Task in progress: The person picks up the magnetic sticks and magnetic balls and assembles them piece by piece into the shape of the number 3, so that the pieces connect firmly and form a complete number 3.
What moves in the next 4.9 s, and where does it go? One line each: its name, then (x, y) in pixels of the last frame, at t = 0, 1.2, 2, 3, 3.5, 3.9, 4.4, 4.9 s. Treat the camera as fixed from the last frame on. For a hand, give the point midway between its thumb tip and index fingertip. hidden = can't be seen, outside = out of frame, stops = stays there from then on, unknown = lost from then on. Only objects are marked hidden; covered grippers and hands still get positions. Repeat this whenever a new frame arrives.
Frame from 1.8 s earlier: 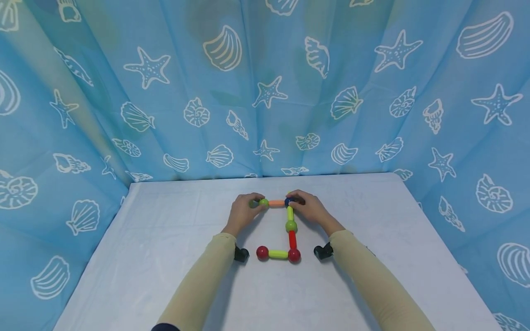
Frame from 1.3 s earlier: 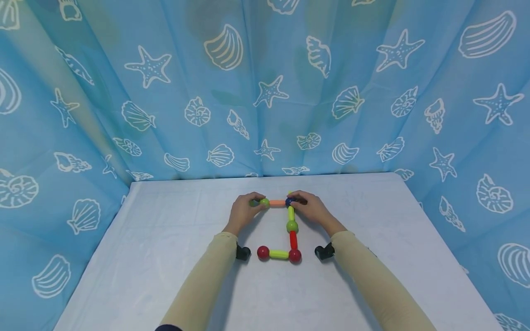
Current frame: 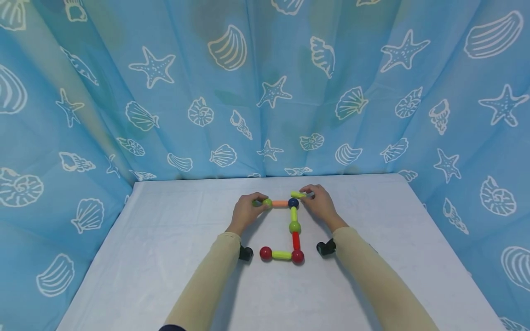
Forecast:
yellow-green magnetic stick: (299, 195) (309, 205) (314, 218) (314, 218) (314, 217) (311, 215) (303, 215) (290, 216)
right hand: (304, 194) (315, 203) (321, 216) (321, 216) (320, 215) (318, 214) (308, 214) (295, 215)

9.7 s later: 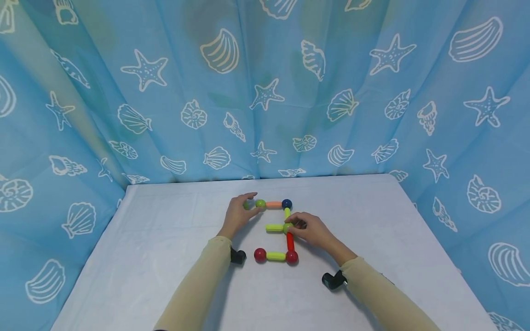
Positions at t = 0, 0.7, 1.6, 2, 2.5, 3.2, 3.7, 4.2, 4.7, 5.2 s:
green magnetic ball: (248, 204) (243, 206) (244, 206) (245, 210) (245, 214) (249, 219) (254, 224) (258, 227) stops
left hand: (264, 200) (251, 202) (249, 204) (250, 207) (251, 210) (254, 216) (258, 221) (262, 224) stops

